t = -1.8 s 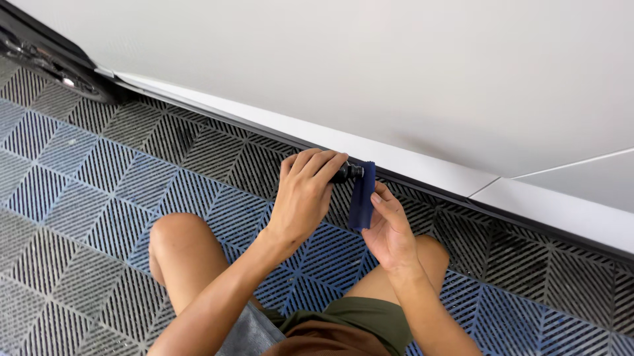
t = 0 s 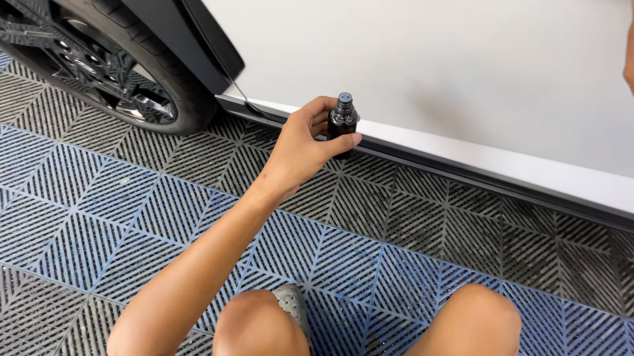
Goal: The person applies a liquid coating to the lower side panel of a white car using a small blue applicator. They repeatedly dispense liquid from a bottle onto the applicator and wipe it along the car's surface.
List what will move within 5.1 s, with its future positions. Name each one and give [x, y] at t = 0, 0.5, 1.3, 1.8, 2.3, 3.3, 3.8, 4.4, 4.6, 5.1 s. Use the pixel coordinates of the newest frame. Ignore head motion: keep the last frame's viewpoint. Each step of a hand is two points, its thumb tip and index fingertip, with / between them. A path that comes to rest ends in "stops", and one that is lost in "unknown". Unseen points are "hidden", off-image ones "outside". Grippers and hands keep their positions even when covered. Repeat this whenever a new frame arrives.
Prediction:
small black bottle: [343, 124] [247, 114] [224, 122] [253, 118] [263, 126] [320, 130] [352, 137] [397, 135] [410, 139] [445, 144]
blue cloth-wrapped applicator block: hidden hidden [274, 95] [294, 71] [322, 36] [393, 106] [479, 19] [563, 22] [491, 135] [566, 99]
left hand: [358, 138]/[350, 114] [263, 125]/[258, 103] [238, 130]/[232, 112] [267, 129]/[264, 112] [277, 134]/[272, 114] [335, 145]/[329, 123] [367, 150]/[361, 129] [413, 151]/[405, 128] [426, 157]/[417, 132] [462, 163]/[454, 138]

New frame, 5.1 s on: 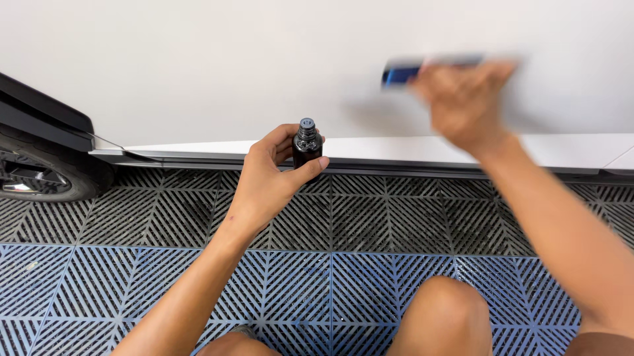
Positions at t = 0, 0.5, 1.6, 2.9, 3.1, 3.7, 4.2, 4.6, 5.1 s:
small black bottle: [307, 146] [334, 145] [132, 212] [66, 207] [65, 207] [63, 195] [66, 213] [72, 216] [143, 194]
blue cloth-wrapped applicator block: [421, 71] hidden [207, 135] [73, 110] [102, 108] [118, 119] [132, 127] [181, 132] [356, 125]
left hand: [326, 162]/[318, 138] [353, 160]/[343, 137] [147, 220]/[142, 199] [83, 213]/[76, 193] [83, 212]/[77, 192] [79, 201]/[73, 181] [82, 218]/[76, 198] [92, 222]/[85, 200] [157, 205]/[154, 184]
right hand: [430, 86]/[426, 75] [504, 50]/[491, 46] [214, 148]/[202, 140] [95, 123]/[78, 113] [120, 124]/[107, 117] unknown

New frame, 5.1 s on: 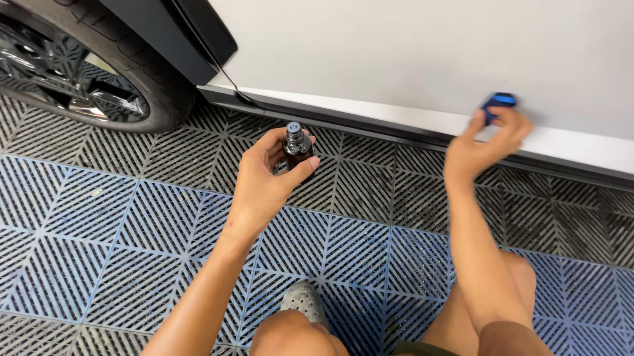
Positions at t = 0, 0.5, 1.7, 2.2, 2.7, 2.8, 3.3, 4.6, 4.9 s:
small black bottle: [297, 147] [211, 170] [242, 153] [210, 150] [280, 133] [275, 138] [219, 139] [351, 135] [476, 165]
blue cloth-wrapped applicator block: [495, 107] [264, 81] [300, 76] [247, 32] [558, 45] [476, 32] outside hidden [616, 169]
left hand: [314, 162]/[305, 138] [231, 180]/[221, 155] [260, 166]/[251, 141] [232, 161]/[221, 136] [297, 147]/[290, 121] [291, 151]/[284, 125] [243, 149]/[231, 124] [365, 153]/[360, 126] [493, 185]/[485, 152]
right hand: [474, 114]/[487, 111] [267, 93]/[263, 85] [311, 87]/[304, 79] [257, 53]/[251, 40] [521, 50]/[549, 41] [445, 41]/[465, 31] outside unknown

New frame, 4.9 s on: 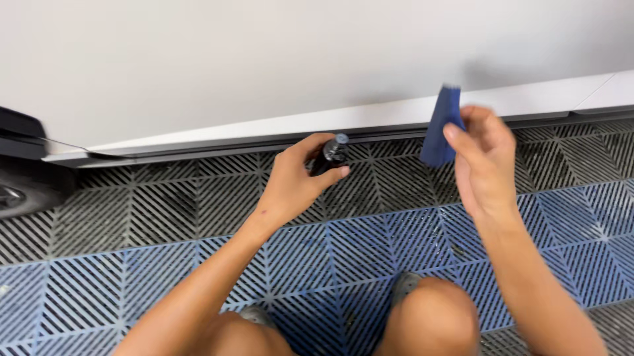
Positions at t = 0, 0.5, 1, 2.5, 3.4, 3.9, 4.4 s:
small black bottle: [329, 156] [475, 162] [498, 172] [457, 165] [452, 168] [468, 166] [479, 157]
blue cloth-wrapped applicator block: [442, 126] [486, 181] [533, 216] [489, 176] [485, 183] [495, 188] [490, 182]
left hand: [346, 171]/[336, 140] [475, 174]/[485, 145] [519, 200]/[530, 177] [485, 177]/[477, 173] [477, 177]/[472, 177] [494, 179]/[488, 171] [478, 172]/[485, 139]
right hand: [447, 128]/[456, 110] [503, 181]/[489, 169] [537, 209]/[497, 203] [499, 186]/[508, 152] [493, 186]/[501, 156] [507, 185]/[490, 177] [503, 182]/[496, 174]

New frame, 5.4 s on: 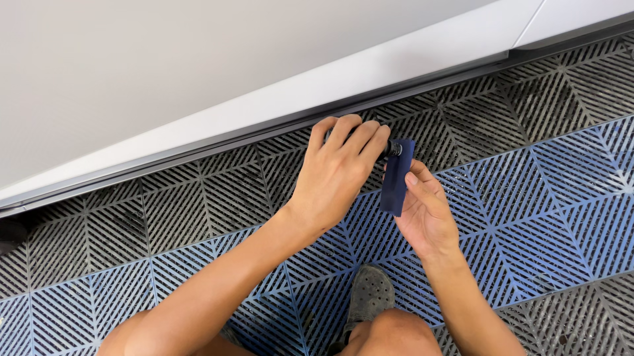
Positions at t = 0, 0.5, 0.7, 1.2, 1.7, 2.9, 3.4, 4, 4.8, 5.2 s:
small black bottle: [381, 149] [378, 171] [381, 172] [357, 178] [304, 180] [46, 301] [191, 230] [278, 200] [273, 191] [263, 196]
blue cloth-wrapped applicator block: [397, 177] [442, 129] [502, 56] [354, 77] [511, 27] outside [245, 114] [490, 44] [362, 91] [307, 111]
left hand: [364, 162]/[383, 127] [391, 187]/[393, 153] [396, 188]/[397, 155] [369, 195]/[372, 159] [319, 201]/[321, 164] [71, 309]/[56, 272] [208, 249]/[206, 212] [293, 221]/[297, 186] [285, 212]/[289, 178] [275, 216]/[279, 184]
right hand: [410, 176]/[404, 162] [455, 132]/[453, 117] [497, 61]/[515, 51] [353, 84]/[358, 76] [501, 21]/[526, 8] [19, 204]/[22, 199] [263, 126]/[248, 120] [484, 35]/[502, 24] unknown

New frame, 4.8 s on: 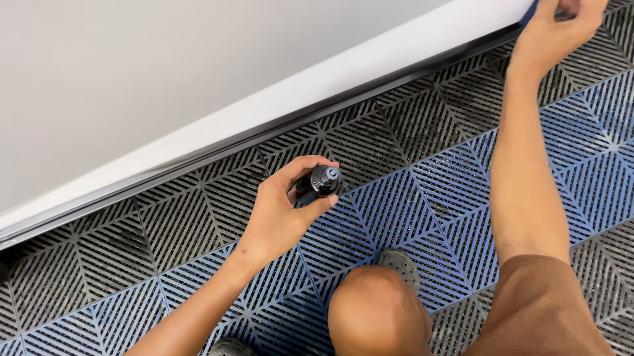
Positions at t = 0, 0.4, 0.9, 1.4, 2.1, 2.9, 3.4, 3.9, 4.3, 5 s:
small black bottle: [318, 182] [306, 188] [326, 183] [333, 180] [323, 182] [124, 266] outside outside [12, 321] [138, 239]
blue cloth-wrapped applicator block: [388, 69] [332, 96] [467, 66] [482, 59] [344, 108] [280, 129] [116, 188] [52, 216] [162, 166] [413, 70]
left hand: [334, 202]/[333, 166] [323, 208]/[321, 174] [340, 202]/[340, 167] [347, 200]/[347, 166] [337, 200]/[334, 168] [147, 279]/[134, 245] outside outside [37, 331]/[21, 302] [157, 255]/[145, 223]

